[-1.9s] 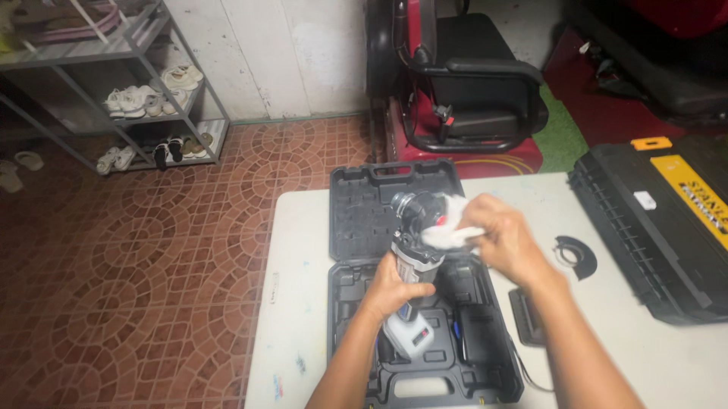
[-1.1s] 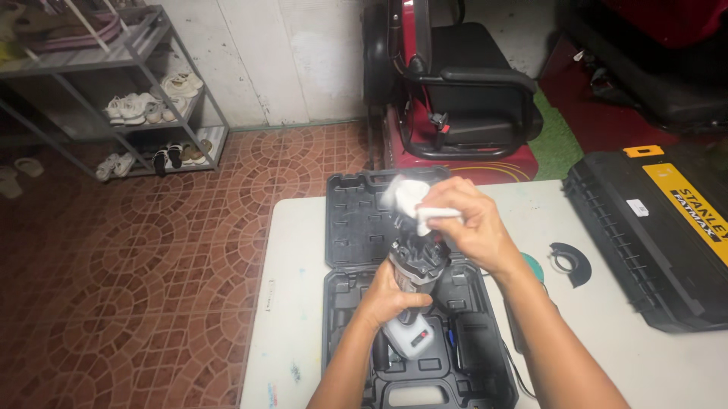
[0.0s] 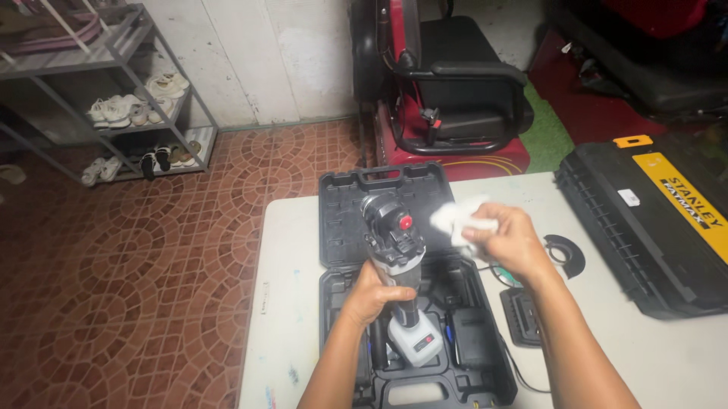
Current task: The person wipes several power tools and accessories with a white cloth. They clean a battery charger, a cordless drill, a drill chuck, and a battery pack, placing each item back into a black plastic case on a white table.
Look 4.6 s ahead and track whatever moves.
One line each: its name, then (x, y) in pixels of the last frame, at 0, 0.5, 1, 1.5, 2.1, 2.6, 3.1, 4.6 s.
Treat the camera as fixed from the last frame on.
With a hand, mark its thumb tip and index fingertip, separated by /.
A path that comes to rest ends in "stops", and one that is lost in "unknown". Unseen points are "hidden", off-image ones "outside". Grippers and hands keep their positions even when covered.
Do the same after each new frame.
grey and black cordless angle grinder: (400, 273) (396, 268) (395, 272) (393, 273) (391, 250) (382, 247) (382, 245) (397, 265)
white cloth: (461, 224) (428, 227) (412, 255) (420, 280) (431, 302) (453, 286) (400, 314) (441, 241)
left hand: (414, 290)/(411, 252) (410, 286)/(407, 250) (413, 285)/(409, 245) (408, 289)/(401, 247) (403, 245)/(393, 227) (391, 238)/(383, 220) (403, 236)/(387, 219) (413, 274)/(407, 249)
right hand: (461, 233)/(460, 221) (445, 238)/(438, 219) (429, 262)/(406, 246) (436, 299)/(428, 289) (441, 307)/(433, 297) (453, 308)/(454, 289) (412, 346)/(398, 326) (449, 254)/(446, 243)

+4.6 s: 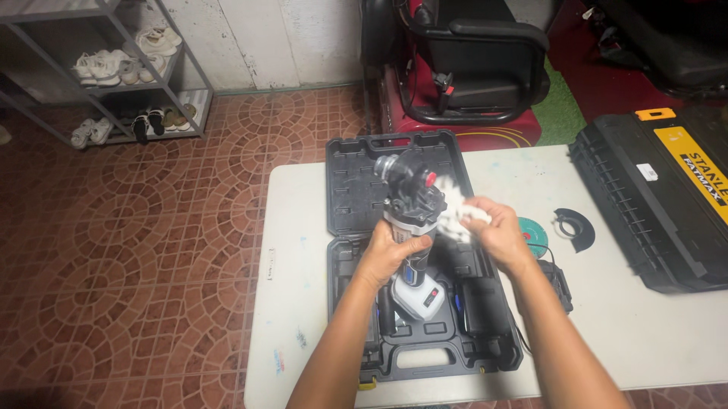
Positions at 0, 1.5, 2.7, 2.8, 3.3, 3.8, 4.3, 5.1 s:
grey and black cordless angle grinder: (412, 233) (451, 238) (414, 227) (406, 225) (398, 223) (424, 222) (431, 245) (408, 236)
white cloth: (454, 212) (432, 179) (459, 232) (452, 261) (460, 250) (436, 228) (462, 235) (480, 228)
left hand: (429, 242)/(422, 218) (468, 269)/(438, 218) (439, 228)/(430, 210) (431, 225)/(423, 208) (424, 217)/(405, 199) (436, 227)/(399, 196) (430, 238)/(428, 196) (414, 227)/(409, 194)
right hand: (461, 225)/(458, 215) (455, 174)/(450, 165) (467, 245)/(453, 230) (473, 260)/(456, 242) (460, 253)/(457, 229) (425, 227)/(432, 197) (454, 253)/(432, 224) (509, 218)/(501, 209)

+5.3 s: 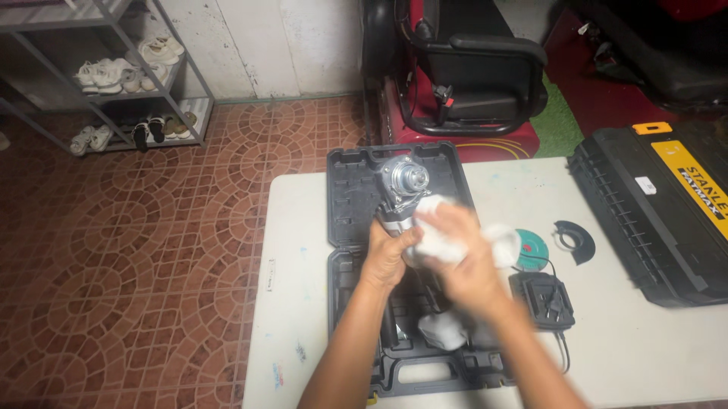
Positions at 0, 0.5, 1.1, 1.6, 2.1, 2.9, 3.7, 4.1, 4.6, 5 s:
grey and black cordless angle grinder: (409, 239) (407, 234) (409, 256) (411, 263) (407, 268) (408, 272) (404, 276) (415, 282) stops
white cloth: (446, 235) (412, 268) (457, 236) (454, 240) (423, 252) (437, 252) (425, 277) (437, 195) (414, 226) (453, 186)
left hand: (420, 232)/(413, 199) (409, 221)/(392, 193) (407, 237)/(394, 203) (410, 249)/(398, 200) (399, 250)/(406, 208) (416, 264)/(403, 203) (414, 272)/(402, 206) (423, 282)/(417, 215) (418, 279)/(417, 216) (403, 275)/(408, 212)
right hand: (437, 253)/(433, 221) (425, 292)/(406, 279) (452, 255)/(442, 232) (450, 254)/(444, 230) (443, 268)/(428, 239) (447, 274)/(440, 233) (434, 290)/(432, 263) (470, 224)/(445, 216) (455, 239)/(429, 231) (462, 209)/(443, 197)

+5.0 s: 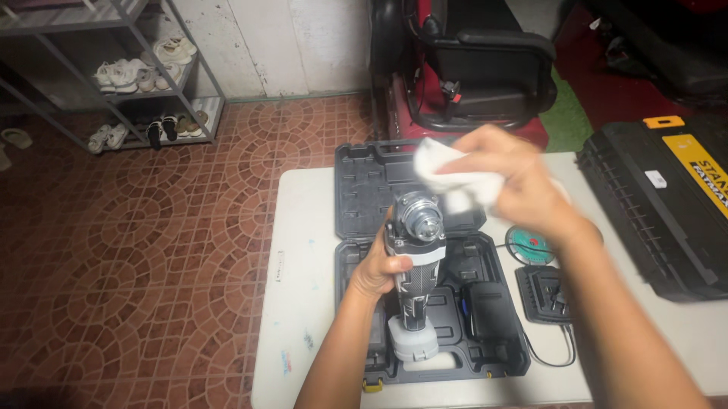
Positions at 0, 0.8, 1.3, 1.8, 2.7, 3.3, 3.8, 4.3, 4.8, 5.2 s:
grey and black cordless angle grinder: (416, 273) (415, 269) (409, 264) (397, 237) (398, 221) (405, 222) (396, 221) (389, 225) (391, 227) (391, 235)
white cloth: (455, 176) (460, 191) (449, 248) (427, 311) (425, 232) (433, 205) (421, 234) (441, 297) (466, 282) (458, 297)
left hand: (406, 264)/(412, 204) (400, 254)/(423, 217) (392, 244)/(418, 210) (385, 217)/(406, 184) (395, 203)/(398, 173) (408, 199)/(402, 167) (393, 195)/(390, 170) (376, 195)/(377, 172) (373, 205)/(382, 178) (361, 215)/(405, 187)
right hand: (464, 199)/(446, 187) (482, 214)/(466, 193) (466, 239)/(453, 228) (453, 315)/(431, 305) (431, 266)/(421, 234) (436, 248)/(432, 208) (437, 269)/(416, 241) (466, 315)/(427, 301) (482, 290)/(465, 294) (484, 312)/(454, 313)

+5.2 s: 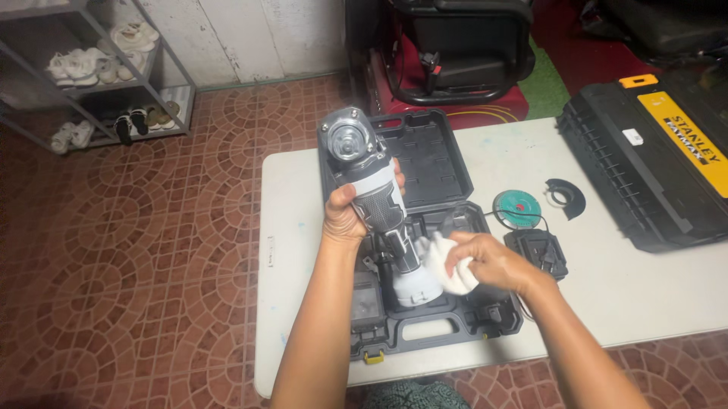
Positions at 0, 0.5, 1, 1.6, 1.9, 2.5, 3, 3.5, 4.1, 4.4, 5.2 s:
grey and black cordless angle grinder: (379, 204) (379, 208) (363, 199) (367, 195) (393, 200) (593, 223) (623, 242) (602, 239) (608, 217) (605, 215) (587, 228)
white cloth: (449, 264) (446, 253) (459, 271) (445, 265) (439, 285) (411, 280) stops
left hand: (347, 187)/(389, 156) (341, 193)/(369, 128) (323, 181)/(351, 130) (351, 174)/(347, 145) (392, 180)/(366, 134) (588, 202)/(579, 173) (549, 219)/(553, 225) (530, 189)/(555, 199) (585, 203)/(557, 183) (594, 231)/(583, 195) (494, 254)/(488, 221)
right hand: (475, 274)/(446, 278) (465, 264)/(440, 268) (458, 253)/(448, 241) (453, 270)/(442, 263) (443, 290)/(450, 276) (575, 250)/(586, 218) (612, 262)/(637, 253) (605, 253)/(628, 246) (590, 237)/(616, 234) (582, 237)/(613, 227) (551, 232)/(572, 204)

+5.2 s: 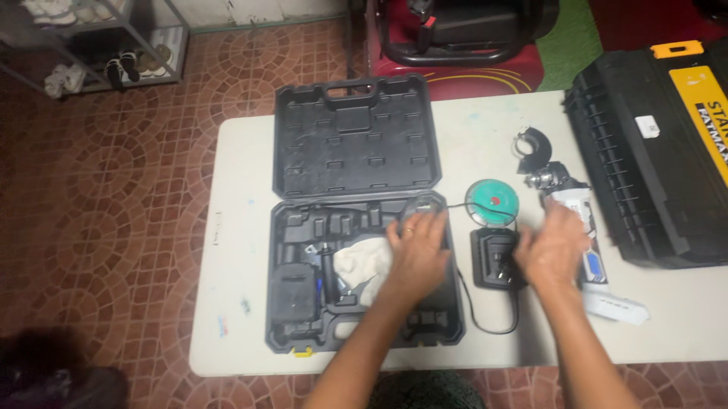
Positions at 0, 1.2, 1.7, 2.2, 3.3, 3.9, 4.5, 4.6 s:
white cloth: (363, 268) (351, 222) (386, 271) (367, 291) (333, 235) (350, 253) (378, 246) (392, 236)
black grinder side handle: (330, 279) (330, 279) (330, 279) (337, 239) (330, 238) (349, 260) (351, 249) (348, 243)
left hand: (445, 253)/(442, 216) (335, 244)/(343, 215) (290, 255)/(301, 243) (322, 247)/(322, 228) (334, 258)/(334, 224) (349, 284)/(355, 260) (349, 272)/(357, 242) (347, 262)/(351, 235)
right hand: (523, 230)/(552, 199) (328, 241)/(330, 205) (330, 267)/(350, 261) (334, 243)/(346, 238) (338, 233)/(345, 221) (354, 264)/(350, 242) (372, 242)/(372, 224) (385, 227)/(389, 207)

